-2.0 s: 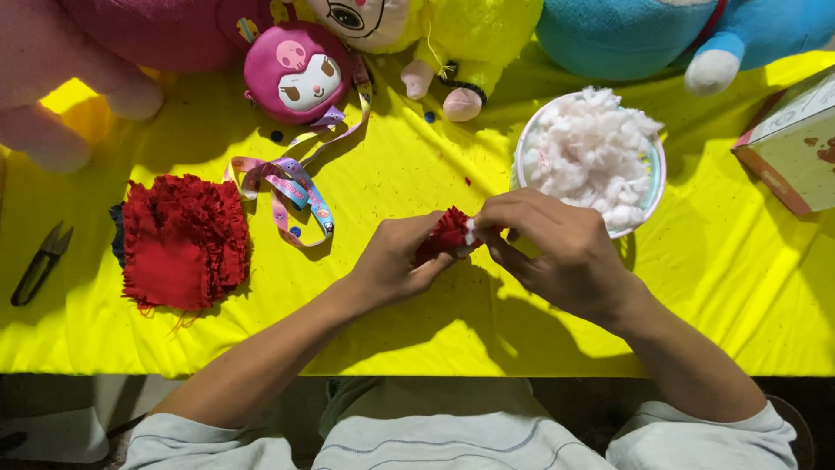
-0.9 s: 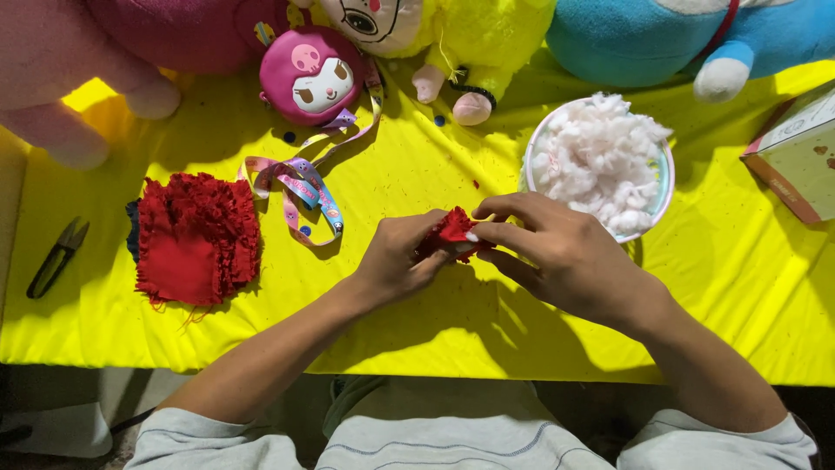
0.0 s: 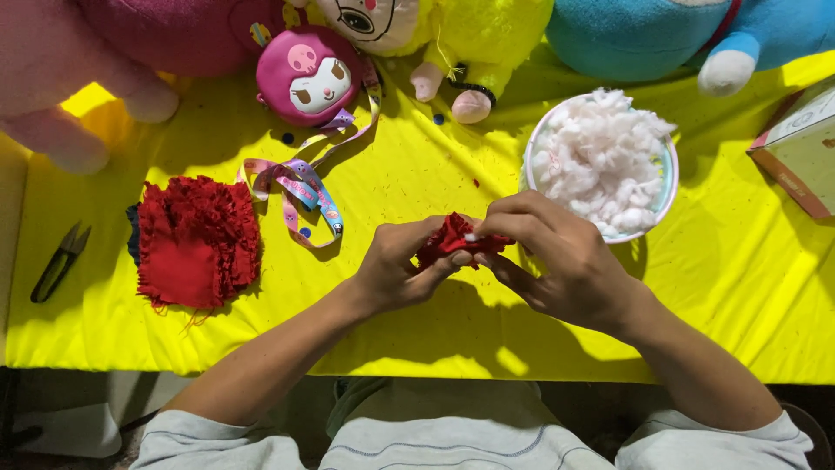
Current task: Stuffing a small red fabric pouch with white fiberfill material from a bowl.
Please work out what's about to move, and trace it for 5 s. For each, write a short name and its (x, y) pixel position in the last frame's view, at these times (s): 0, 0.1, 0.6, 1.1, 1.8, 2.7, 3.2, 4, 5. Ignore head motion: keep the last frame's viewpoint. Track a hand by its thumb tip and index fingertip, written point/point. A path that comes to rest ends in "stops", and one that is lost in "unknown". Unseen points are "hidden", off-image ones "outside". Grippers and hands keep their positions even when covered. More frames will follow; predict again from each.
small red fabric pouch: (455, 240) (453, 242) (465, 244) (464, 244) (464, 240) (457, 237) (466, 258) (470, 255) (467, 245)
white fiberfill tuft: (470, 238) (470, 247) (489, 248) hidden hidden hidden hidden hidden hidden
left hand: (463, 257)/(467, 233) (466, 258)/(469, 234) (466, 263)/(470, 233) (469, 259)/(471, 236) (464, 241)/(479, 222) (478, 260)/(482, 192) (465, 269)/(481, 246) (481, 273)/(482, 261) (478, 266)/(483, 244)
right hand: (485, 256)/(473, 228) (486, 254)/(470, 237) (487, 259)/(487, 244) (489, 253)/(478, 238) (490, 241)/(479, 238) (497, 238)/(480, 234) (505, 265)/(486, 269) (512, 252)/(497, 250) (517, 225)/(486, 232)

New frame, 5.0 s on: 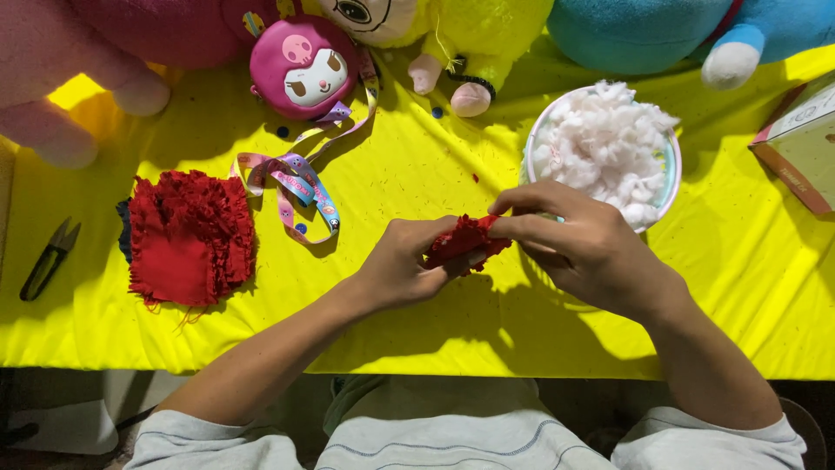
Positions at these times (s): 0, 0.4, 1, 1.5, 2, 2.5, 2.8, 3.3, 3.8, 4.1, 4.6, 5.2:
small red fabric pouch: (466, 242) (466, 240) (462, 244) (467, 246) (467, 251) (468, 251) (469, 251) (467, 255) (464, 255) (466, 257) (467, 263) (467, 265)
left hand: (477, 263)/(483, 240) (472, 258)/(475, 240) (471, 261)/(482, 238) (471, 265)/(486, 239) (474, 272)/(487, 241) (472, 268)/(485, 240) (470, 270)/(485, 239) (471, 275)/(487, 246) (473, 274)/(489, 247) (471, 273)/(484, 251) (474, 282)/(487, 259) (469, 283)/(481, 261)
right hand: (517, 221)/(486, 228) (518, 230)/(490, 223) (507, 240)/(490, 232) (501, 253)/(496, 246) (504, 262)/(510, 253) (501, 255)/(514, 255) (500, 248)/(509, 250) (492, 255)/(514, 257) (493, 256)/(502, 261) (483, 266)/(505, 268) (477, 291)/(496, 286) (468, 296)/(506, 289)

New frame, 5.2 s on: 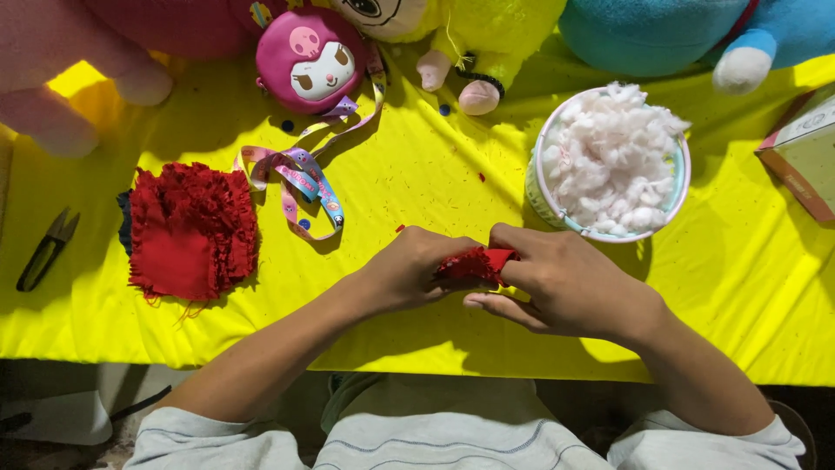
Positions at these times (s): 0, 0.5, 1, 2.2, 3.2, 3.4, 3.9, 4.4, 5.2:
small red fabric pouch: (474, 265) (471, 263) (469, 261) (466, 259) (478, 245) stops
left hand: (474, 283)/(487, 262) (483, 290)/(493, 263) (482, 286)/(492, 267) (476, 278)/(493, 260) (480, 268)/(483, 261) stops
right hand: (475, 297)/(514, 291) (503, 269)/(527, 282) (502, 267)/(522, 280) (492, 273)/(501, 271) (564, 192)/(559, 171) (567, 186)/(562, 184) (576, 182)/(571, 177) (579, 169)/(584, 150) (569, 185)/(575, 171)

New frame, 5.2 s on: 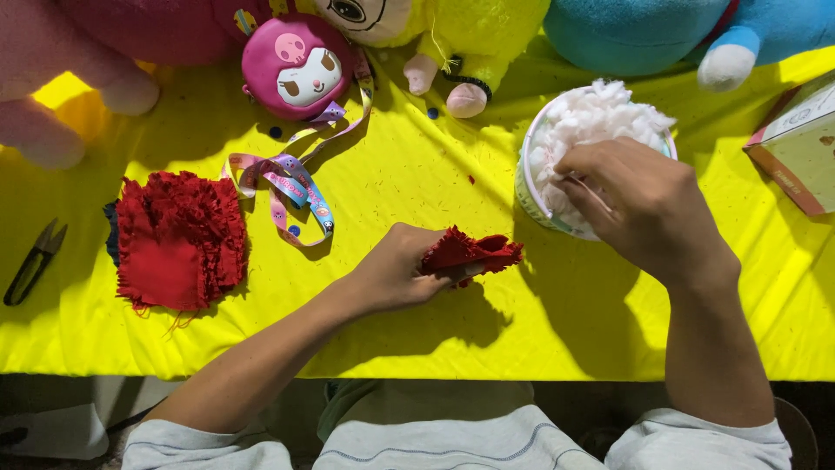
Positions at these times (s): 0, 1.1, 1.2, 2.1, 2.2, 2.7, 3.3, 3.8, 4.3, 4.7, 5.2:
small red fabric pouch: (468, 253) (468, 253) (469, 252) (463, 248) (462, 248) (456, 249) (446, 243) (454, 251) (456, 254) (453, 254) (461, 267)
white fiberfill tuft: hidden (580, 155) (577, 155) (496, 236) (494, 234) (482, 240) (473, 230) hidden hidden hidden hidden
left hand: (473, 274)/(475, 267) (474, 272)/(473, 270) (471, 273)/(471, 269) (469, 273)/(484, 239) (472, 270)/(488, 235) (466, 273)/(480, 238) (469, 257)/(458, 251) (476, 275)/(481, 233) (469, 274)/(473, 237) (471, 281)/(476, 245) (465, 272)/(471, 255)
right hand: (557, 185)/(562, 172) (596, 175)/(571, 145) (578, 161)/(570, 147) (519, 249)/(509, 237) (512, 247)/(505, 232) (501, 259)/(495, 248) (486, 254)/(474, 229) (487, 255)/(477, 242) (470, 284)/(475, 249) (483, 265)/(479, 251) (470, 282)/(468, 270)

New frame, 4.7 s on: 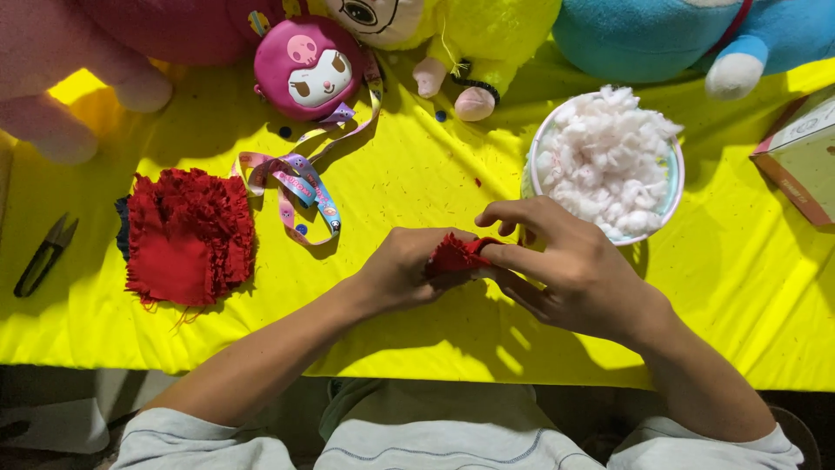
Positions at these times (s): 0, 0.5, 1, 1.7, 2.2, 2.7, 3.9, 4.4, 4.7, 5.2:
small red fabric pouch: (459, 255) (467, 268) (468, 248) (473, 259) (476, 253) (473, 254) (475, 254) stops
left hand: (476, 282)/(482, 246) (470, 273)/(476, 257) (469, 267)/(475, 232) (478, 277)/(489, 259) (476, 270)/(489, 253) (478, 270)/(486, 262) (473, 274)/(491, 257) (474, 274)/(496, 256) (468, 277)/(489, 262) (482, 292)/(502, 255)
right hand: (489, 266)/(485, 252) (476, 283)/(474, 271) (479, 277)/(494, 252) (485, 275)/(514, 277) (508, 275)/(518, 278) (497, 268)/(528, 280) (490, 271)/(529, 282) (497, 275)/(536, 285) (500, 288)/(534, 293) (504, 275)/(531, 276)

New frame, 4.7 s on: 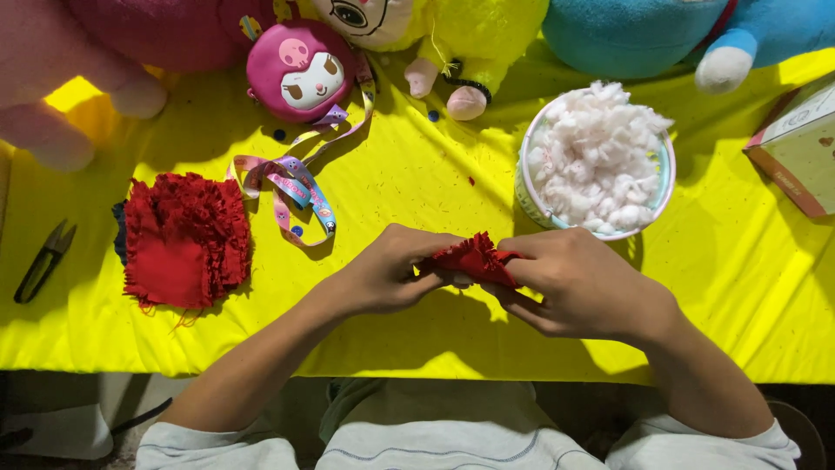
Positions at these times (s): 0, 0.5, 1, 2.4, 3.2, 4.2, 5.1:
small red fabric pouch: (472, 260) (471, 256) (473, 259) (463, 260) (461, 234) (464, 251) (457, 255)
left hand: (461, 275)/(481, 260) (475, 290)/(493, 253) (462, 276)/(483, 246) (474, 287)/(490, 267) (467, 269)/(469, 250) (459, 267)/(477, 239) (463, 274)/(475, 246)
right hand: (492, 286)/(525, 290) (496, 272)/(522, 273) (498, 271)/(531, 281) (491, 279)/(507, 280) (575, 185)/(572, 161) (511, 256)/(500, 237) (497, 279)/(487, 253)

